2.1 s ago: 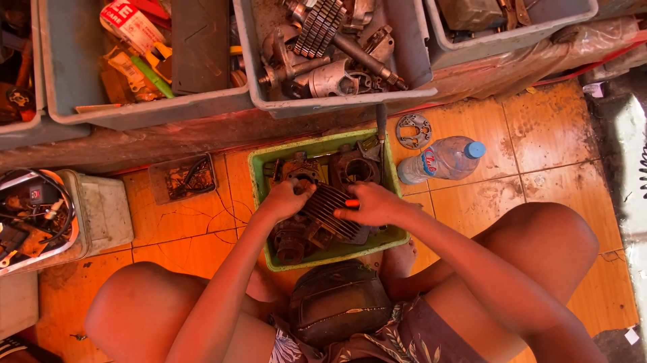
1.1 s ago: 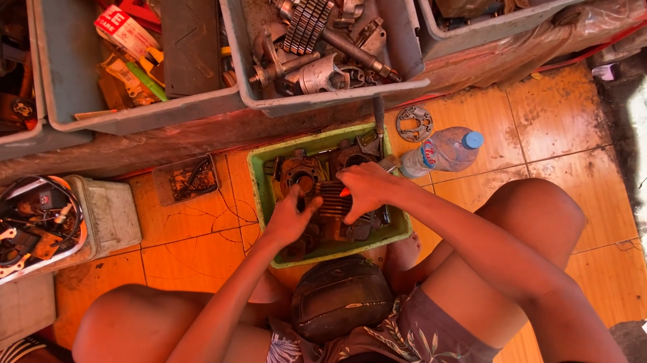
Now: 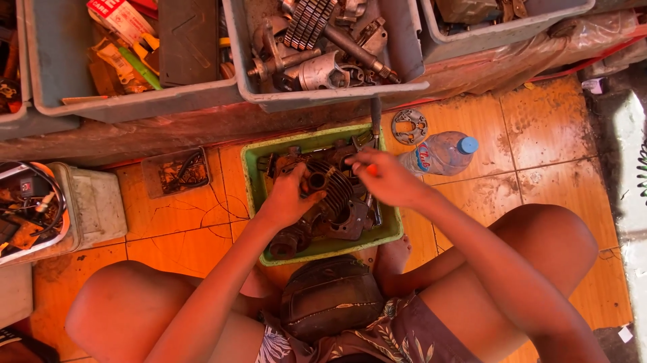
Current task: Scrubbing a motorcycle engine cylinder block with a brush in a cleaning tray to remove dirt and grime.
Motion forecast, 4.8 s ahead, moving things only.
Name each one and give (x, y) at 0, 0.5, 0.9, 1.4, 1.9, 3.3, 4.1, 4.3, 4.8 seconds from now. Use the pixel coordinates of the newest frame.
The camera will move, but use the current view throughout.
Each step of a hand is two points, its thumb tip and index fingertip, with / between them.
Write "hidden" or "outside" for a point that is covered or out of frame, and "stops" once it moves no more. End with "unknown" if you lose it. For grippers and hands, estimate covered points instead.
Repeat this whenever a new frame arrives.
orange-handled brush: (364, 166) (364, 153) (342, 172) (337, 171) (349, 172) (354, 197) (359, 227) stops
left hand: (322, 192)/(309, 174) (330, 189)/(322, 163) (329, 194)/(320, 167) (334, 198)/(318, 167) (334, 200)/(302, 163) (329, 206)/(297, 162) (331, 206)/(308, 172) stops
right hand: (355, 169)/(347, 165) (361, 152)/(361, 151) (345, 170)/(343, 177) (339, 171)/(337, 171) (347, 174)/(342, 173) (351, 202)/(368, 211) (353, 226)/(358, 227) (355, 229)/(351, 221) (358, 236)/(363, 239)

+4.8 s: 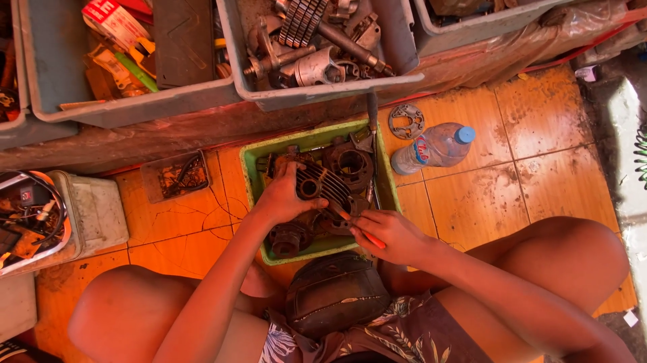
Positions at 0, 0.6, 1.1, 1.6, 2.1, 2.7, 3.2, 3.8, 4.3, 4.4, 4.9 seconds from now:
orange-handled brush: (354, 223) (339, 242) (317, 239) (316, 231) (314, 247) (323, 251) (319, 239) (323, 254) (329, 239) stops
left hand: (328, 200)/(303, 168) (317, 171)/(303, 167) (316, 175)/(303, 169) stops
right hand: (354, 230)/(359, 233) (340, 252)/(337, 241) (312, 251)/(315, 242) (315, 235)/(315, 228) (316, 254)/(316, 249) (322, 264)/(326, 255) (323, 253)/(324, 250) (325, 265)/(323, 259) (329, 249)/(326, 237) (331, 248)/(328, 238) (332, 248)/(333, 242)

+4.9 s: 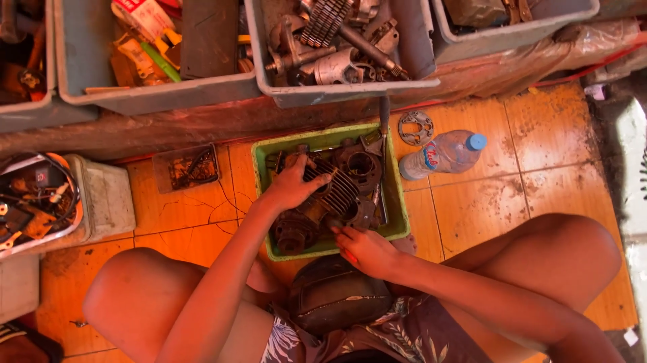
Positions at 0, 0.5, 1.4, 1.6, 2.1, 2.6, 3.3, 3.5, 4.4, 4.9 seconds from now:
orange-handled brush: (341, 239) (336, 235) (341, 234) (335, 237) (333, 229) (340, 228) (357, 210) (350, 219) (364, 183) (377, 170)
right hand: (339, 247)/(340, 241) (336, 250)/(336, 242) (338, 248)/(339, 239) (336, 251)/(334, 239) (330, 242)/(322, 224) (342, 240)/(337, 230) (357, 212)/(352, 218) (349, 224)/(347, 228) (366, 188)/(360, 188) (372, 174)/(367, 171)

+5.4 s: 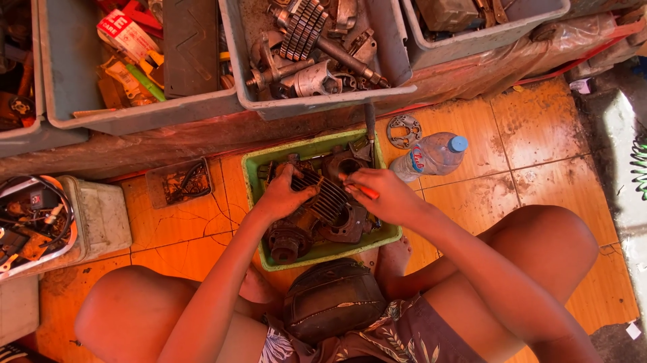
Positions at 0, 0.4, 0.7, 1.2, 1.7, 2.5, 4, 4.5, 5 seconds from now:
orange-handled brush: (356, 187) (351, 186) (355, 206) (351, 204) (347, 204) (346, 197) (344, 183) (338, 192) (331, 183)
left hand: (317, 188)/(302, 178) (315, 188)/(301, 179) (315, 189)/(300, 180) (314, 189)/(300, 179) (315, 189)/(300, 179) (313, 189)/(300, 178) (315, 188)/(297, 172) (308, 177)/(293, 170) (293, 167)/(288, 165)
right hand: (350, 190)/(348, 187) (351, 189)/(349, 188) (356, 211)/(357, 214) (348, 210)/(362, 218) (344, 211)/(351, 214) (347, 203)/(346, 204) (337, 189)/(336, 184) (335, 194)/(337, 198) (328, 188)/(330, 187)

